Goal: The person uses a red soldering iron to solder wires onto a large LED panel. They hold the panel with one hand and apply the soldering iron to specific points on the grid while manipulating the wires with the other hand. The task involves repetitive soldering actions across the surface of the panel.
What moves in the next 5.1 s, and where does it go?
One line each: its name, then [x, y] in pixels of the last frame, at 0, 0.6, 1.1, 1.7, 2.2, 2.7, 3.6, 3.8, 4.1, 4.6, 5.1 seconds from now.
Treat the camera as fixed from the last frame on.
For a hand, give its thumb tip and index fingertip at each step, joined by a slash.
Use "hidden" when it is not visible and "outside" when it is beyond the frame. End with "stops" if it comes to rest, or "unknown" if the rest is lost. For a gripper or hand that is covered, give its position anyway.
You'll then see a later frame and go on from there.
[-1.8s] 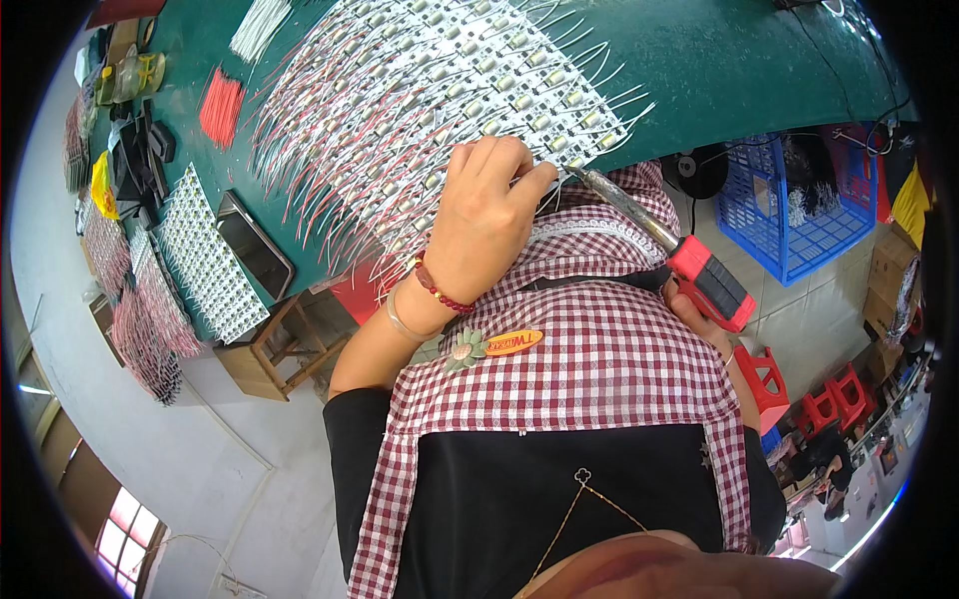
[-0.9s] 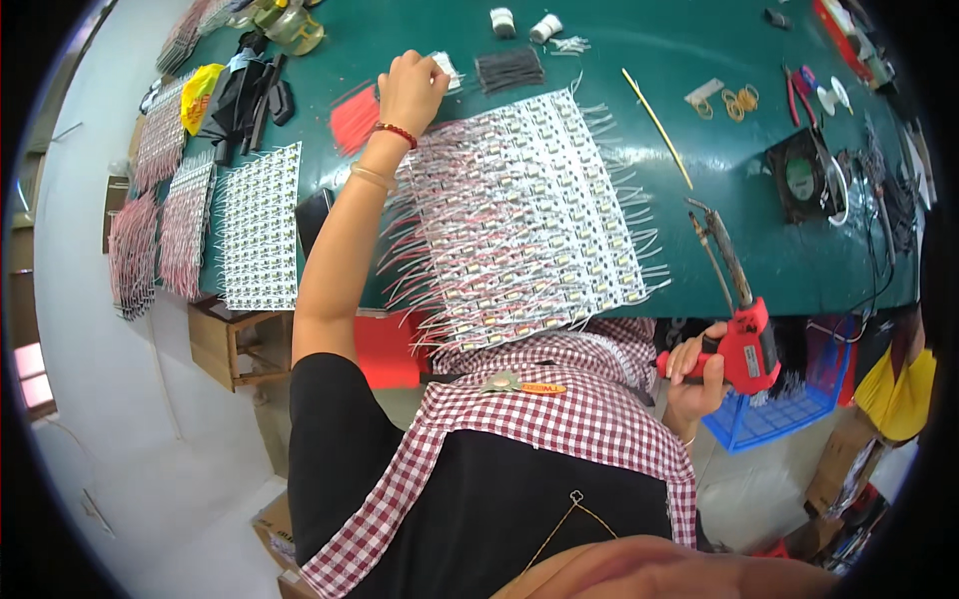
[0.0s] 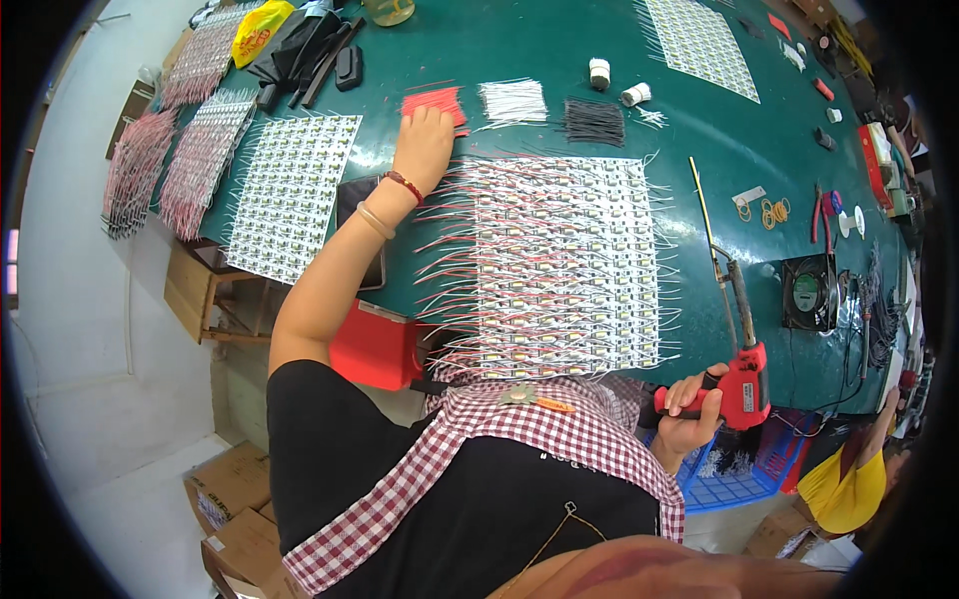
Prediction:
red soldering iron: [743, 368] [755, 379] [756, 375] [756, 374] [757, 367] [776, 345] [691, 263] [709, 262] [707, 260] [690, 262] [706, 261]
small bunch of red wires: hidden [428, 116] [430, 130] [430, 140] [431, 148] [472, 156] [641, 301] [635, 291] [646, 296] stops
left hand: [447, 135]/[448, 130] [428, 121]/[436, 118] [432, 128]/[437, 131] [445, 137]/[440, 129] [426, 141]/[438, 136] [466, 162]/[477, 153] [628, 305]/[630, 300] [629, 299]/[630, 293] [638, 300]/[639, 299] [637, 301]/[637, 295] [626, 286]/[634, 283]
right hand: [722, 392]/[716, 365] [731, 399]/[727, 372] [732, 393]/[727, 365] [733, 394]/[728, 367] [733, 387]/[727, 360] [744, 371]/[748, 334] [652, 307]/[671, 284] [666, 301]/[671, 290] [669, 297]/[668, 290] [654, 304]/[676, 279] [671, 297]/[672, 282]

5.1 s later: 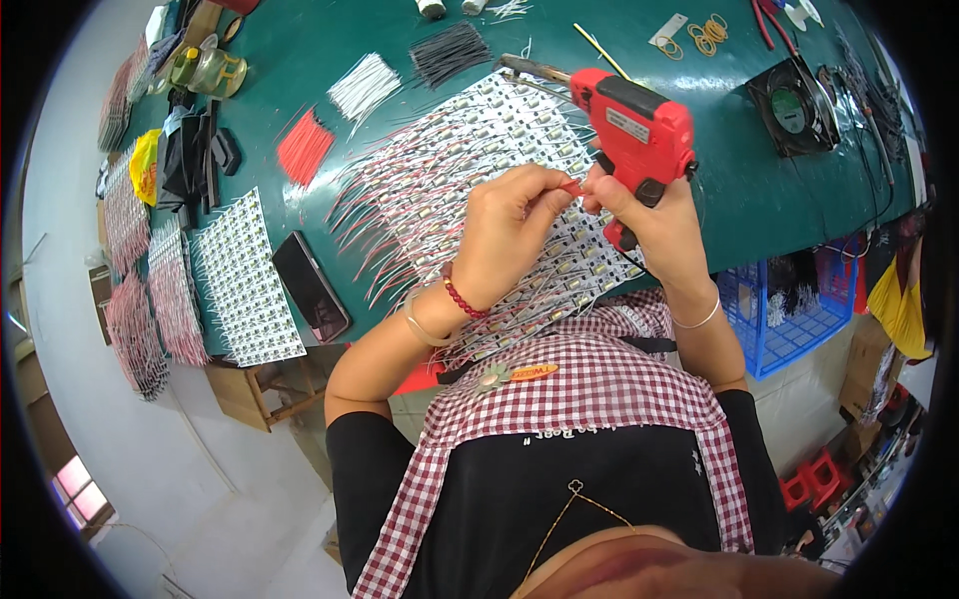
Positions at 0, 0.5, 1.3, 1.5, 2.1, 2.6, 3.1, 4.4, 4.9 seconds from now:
red soldering iron: [623, 115] [606, 93] [597, 105] [590, 108] [601, 103] [582, 114] [602, 109] [603, 135] [605, 134]
small bunch of red wires: [572, 189] [474, 109] [480, 112] [482, 111] [480, 113] [481, 113] [481, 114] [491, 129] [491, 129]
left hand: [554, 190]/[561, 182] [449, 115]/[468, 102] [460, 115]/[475, 104] [459, 117]/[474, 105] [462, 116]/[474, 105] [461, 117]/[475, 105] [462, 115]/[475, 103] [468, 131]/[489, 118] [468, 130]/[487, 119]
right hand: [600, 179]/[600, 158] [596, 136]/[599, 149] [584, 146]/[593, 159] [582, 149]/[592, 162] [593, 147]/[600, 161] [572, 157]/[586, 167] [592, 156]/[600, 167] [594, 182]/[602, 189] [597, 182]/[603, 188]

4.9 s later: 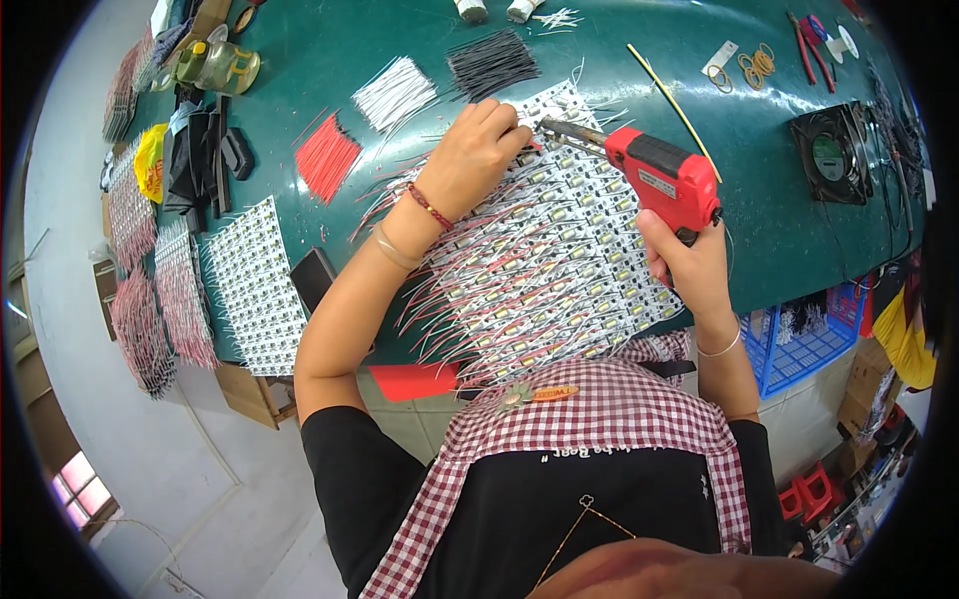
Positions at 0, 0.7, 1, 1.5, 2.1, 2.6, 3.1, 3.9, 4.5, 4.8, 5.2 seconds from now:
red soldering iron: [650, 166] [673, 169] [672, 185] [662, 195] [666, 196] [693, 200] [684, 224] [694, 227] [687, 247] stops
small bunch of red wires: [532, 147] [531, 142] [547, 164] [550, 166] [549, 166] [550, 166] [558, 184] [559, 186] [565, 199] stops
left hand: [507, 145]/[529, 136] [505, 141]/[525, 133] [522, 168]/[540, 159] [527, 171]/[541, 159] [526, 171]/[541, 159] [529, 171]/[543, 158] [535, 192]/[553, 179] [538, 190]/[554, 179] [541, 208]/[561, 193] stops
right hand: [640, 216]/[643, 219] [658, 217]/[661, 229] [658, 234]/[662, 239] [650, 243]/[654, 245] [654, 243]/[657, 245] [674, 249]/[677, 256] [667, 271]/[669, 276] [674, 277]/[674, 279] [668, 293]/[670, 300] [661, 296]/[665, 297] [668, 296]/[663, 293]

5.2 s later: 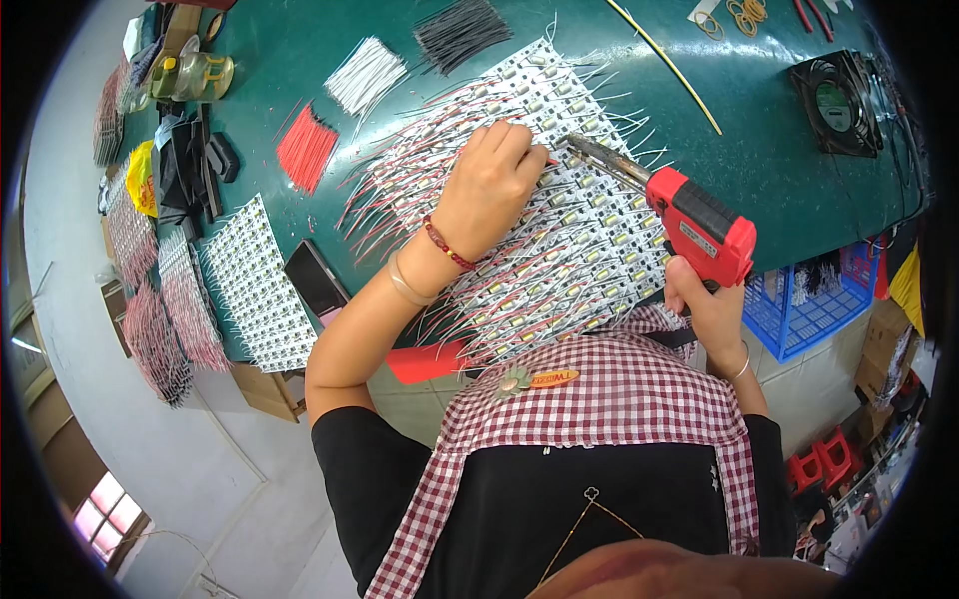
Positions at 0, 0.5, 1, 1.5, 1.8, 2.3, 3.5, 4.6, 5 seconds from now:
red soldering iron: [688, 210] [703, 221] [691, 237] [695, 239] [691, 238] [689, 238] [689, 261] stops
small bunch of red wires: [548, 165] [564, 179] [564, 182] [565, 181] [561, 183] [563, 183] [573, 197] stops
left hand: [530, 168]/[545, 155] [534, 189]/[558, 170] [533, 188]/[557, 173] [535, 188]/[556, 174] [534, 189]/[555, 175] [535, 187]/[556, 174] [550, 206]/[566, 191] [538, 203]/[561, 190] [541, 205]/[563, 189]
right hand: [672, 258]/[667, 255] [683, 269]/[676, 246] [677, 279]/[673, 288] [676, 285]/[672, 264] [675, 283]/[671, 263] [674, 280]/[670, 272] [667, 304]/[667, 300] stops

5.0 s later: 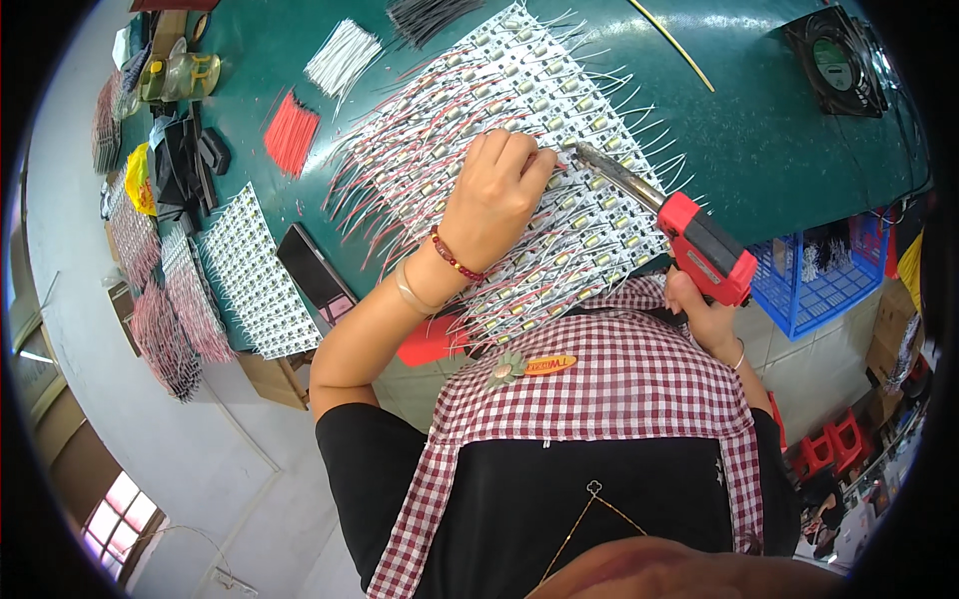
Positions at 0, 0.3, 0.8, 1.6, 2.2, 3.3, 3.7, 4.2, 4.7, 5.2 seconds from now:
red soldering iron: [692, 231] [703, 231] [701, 252] [701, 253] [705, 270] [714, 279] [709, 287] stops
small bunch of red wires: [559, 166] [559, 166] [574, 181] [572, 179] [581, 200] hidden hidden hidden hidden hidden
left hand: [530, 175]/[552, 158] [531, 174]/[552, 157] [542, 194]/[568, 177] [548, 189]/[566, 177] [552, 211]/[576, 197] [567, 228]/[591, 214] [569, 223]/[587, 211] [575, 222]/[582, 218] [569, 224]/[586, 213] [564, 217]/[584, 210]
right hand: [668, 277]/[667, 275] [678, 278]/[675, 274] [678, 298]/[676, 293] [676, 299]/[672, 296] [678, 314]/[677, 295] [686, 319]/[683, 314] [681, 327]/[682, 320] stops

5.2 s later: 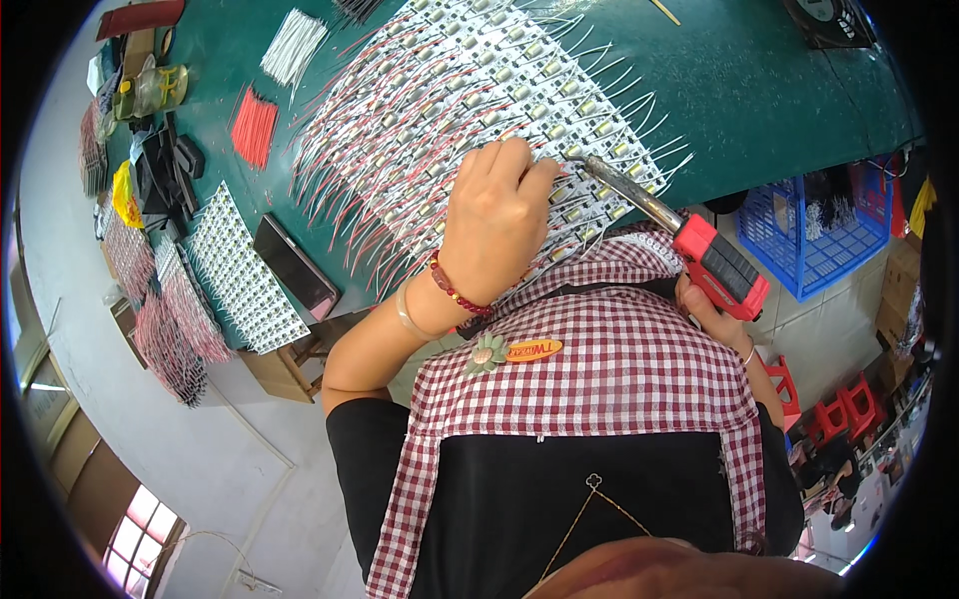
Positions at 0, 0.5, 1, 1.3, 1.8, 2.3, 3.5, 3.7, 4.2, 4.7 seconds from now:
red soldering iron: [704, 247] [712, 248] [705, 249] [700, 245] [707, 243] [723, 244] [709, 259] [700, 260] [713, 258] [722, 267]
left hand: [536, 180]/[556, 170] [539, 187]/[551, 169] [537, 181]/[553, 171] [536, 177]/[551, 169] [537, 176]/[552, 170] [483, 194]/[500, 183] [547, 194]/[566, 183] [548, 194]/[568, 185] [540, 194]/[558, 186] [556, 211]/[569, 200]
right hand: [677, 295]/[678, 283] [683, 293]/[681, 281] [679, 294]/[678, 287] [676, 292]/[676, 284] [681, 290]/[679, 281] [694, 289]/[689, 290] [682, 304]/[679, 293] [678, 304]/[676, 291] [687, 303]/[682, 293] [692, 307]/[689, 302]

